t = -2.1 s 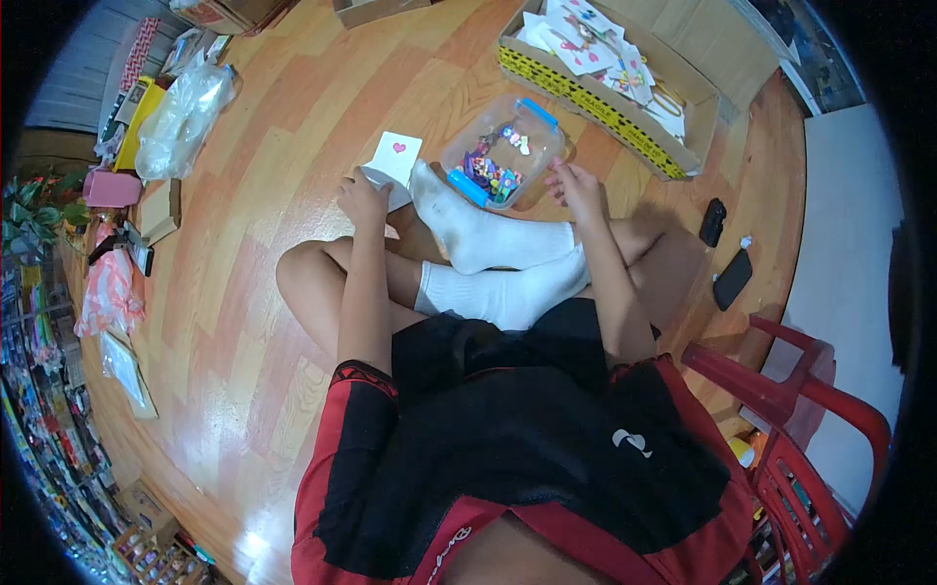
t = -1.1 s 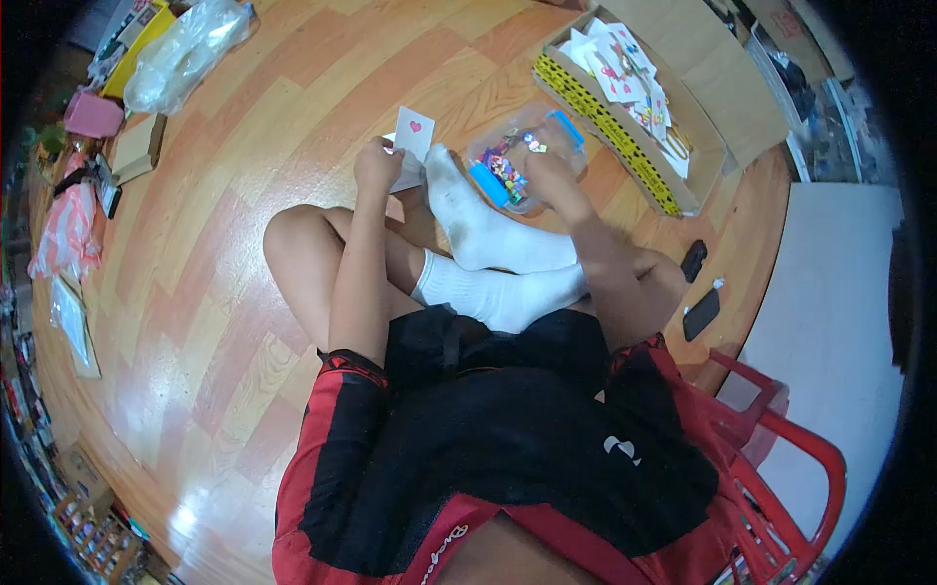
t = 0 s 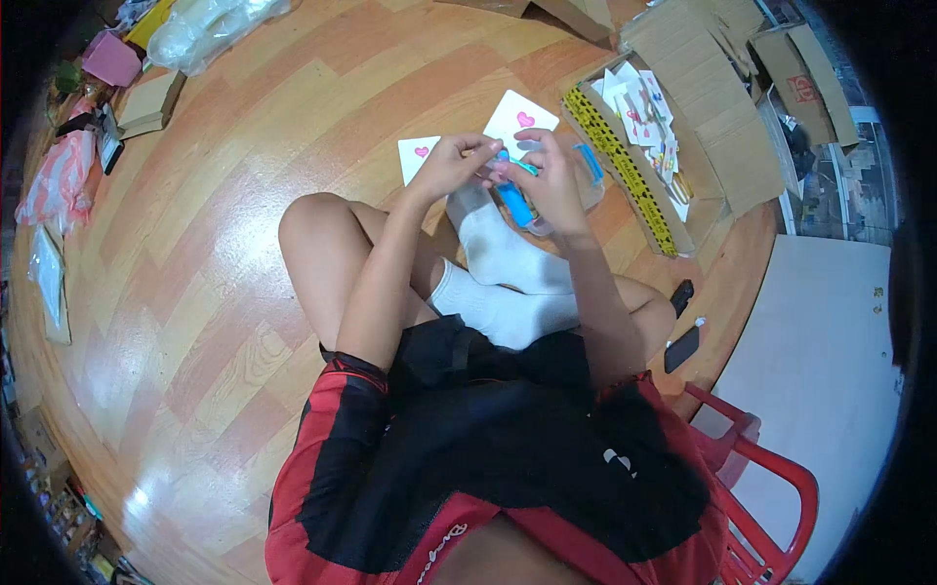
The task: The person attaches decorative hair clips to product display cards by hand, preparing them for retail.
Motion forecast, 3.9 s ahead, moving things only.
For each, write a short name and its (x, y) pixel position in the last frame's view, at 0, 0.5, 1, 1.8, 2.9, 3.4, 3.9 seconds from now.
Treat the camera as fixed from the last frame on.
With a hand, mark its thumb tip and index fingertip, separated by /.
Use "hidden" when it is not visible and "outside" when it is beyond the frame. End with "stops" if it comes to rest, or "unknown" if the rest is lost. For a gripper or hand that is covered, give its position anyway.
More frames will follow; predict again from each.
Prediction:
teal hair clip with purple charm: (508, 164) (499, 158) (530, 148) (529, 150) (513, 131) (514, 139) (509, 144)
left hand: (495, 146)/(504, 150) (492, 142)/(496, 148) (489, 141)/(485, 107) (489, 138)/(487, 101) (498, 141)/(493, 100) (491, 148)/(485, 105) (485, 145)/(478, 101)
right hand: (505, 164)/(518, 139) (516, 167)/(522, 187) (547, 154)/(550, 181) (544, 155)/(547, 182) (531, 142)/(530, 158) (540, 152)/(529, 150) (536, 149)/(538, 171)

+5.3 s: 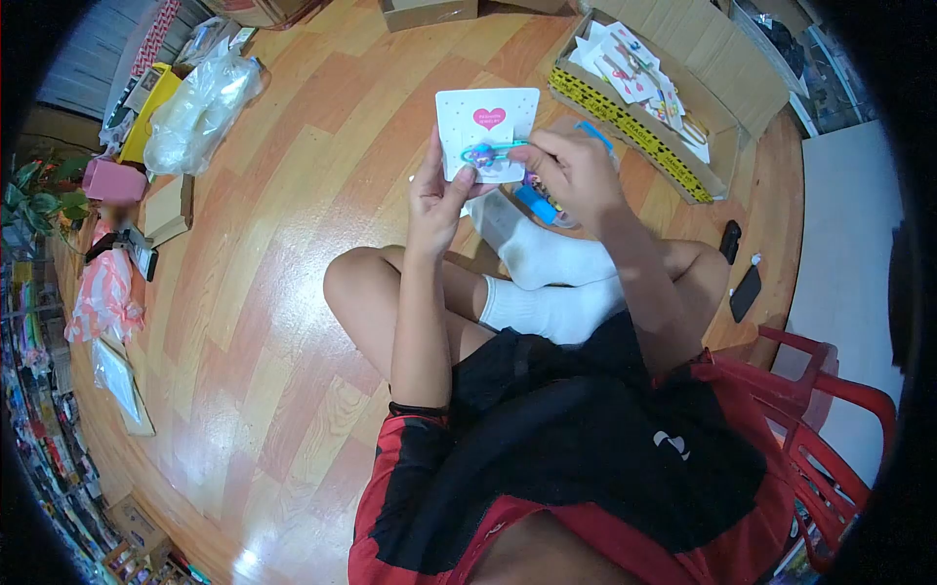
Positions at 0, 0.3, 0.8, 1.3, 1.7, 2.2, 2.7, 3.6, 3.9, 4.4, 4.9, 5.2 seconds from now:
white display card with pink heart: (486, 136) (488, 136) (489, 137) (525, 134) (623, 95) (612, 31) hidden hidden hidden hidden hidden hidden
white display card with pink heart: (452, 204) (452, 204) (452, 204) (452, 204) (452, 204) (452, 204) (452, 204) (438, 187) (422, 152) (432, 132) (445, 134) (466, 133)
teal hair clip with purple charm: (488, 154) (487, 149) (488, 150) (519, 136) (622, 92) (610, 32) hidden hidden hidden hidden hidden hidden
left hand: (471, 166)/(439, 120) (471, 167)/(439, 121) (472, 168)/(447, 123) (479, 165)/(463, 126) (449, 146)/(447, 129) (429, 140)/(438, 142) (423, 150)/(429, 153) (427, 184)/(419, 187) (410, 158)/(408, 163) (411, 145)/(414, 145) (422, 146)/(425, 146) (438, 144)/(441, 145)
right hand: (517, 154)/(525, 159) (521, 154)/(513, 152) (518, 160)/(520, 153) (548, 149)/(552, 162) (639, 103)/(642, 129) (621, 24)/(627, 51) (632, 81)/(635, 95) (644, 184)/(644, 195) (585, 150)/(580, 144) (572, 157)/(569, 157) (569, 161)/(565, 150) (570, 176)/(570, 172)

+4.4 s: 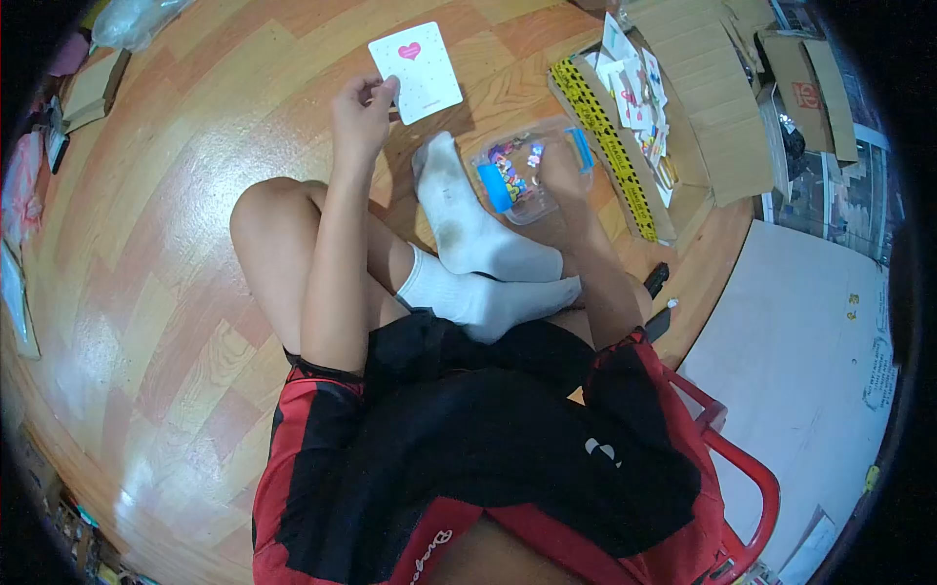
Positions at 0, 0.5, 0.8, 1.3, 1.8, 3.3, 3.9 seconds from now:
white display card with pink heart: (416, 73) (429, 81) (455, 89) (488, 104) (488, 106) (492, 94) (645, 75)
pale yellow hair clip with white charm: (538, 160) (534, 162) (539, 173) (524, 125) (508, 133) (506, 108) (661, 99)
left hand: (392, 81)/(394, 81) (404, 86)/(405, 87) (427, 92)/(427, 93) (451, 105)/(452, 104) (452, 107)/(457, 104) (457, 100)/(463, 92) (423, 84)/(433, 93)
right hand: (544, 152)/(539, 150) (549, 160)/(548, 147) (551, 180)/(550, 175) (545, 129)/(545, 125) (529, 131)/(530, 132) (534, 124)/(540, 105) (638, 121)/(626, 122)

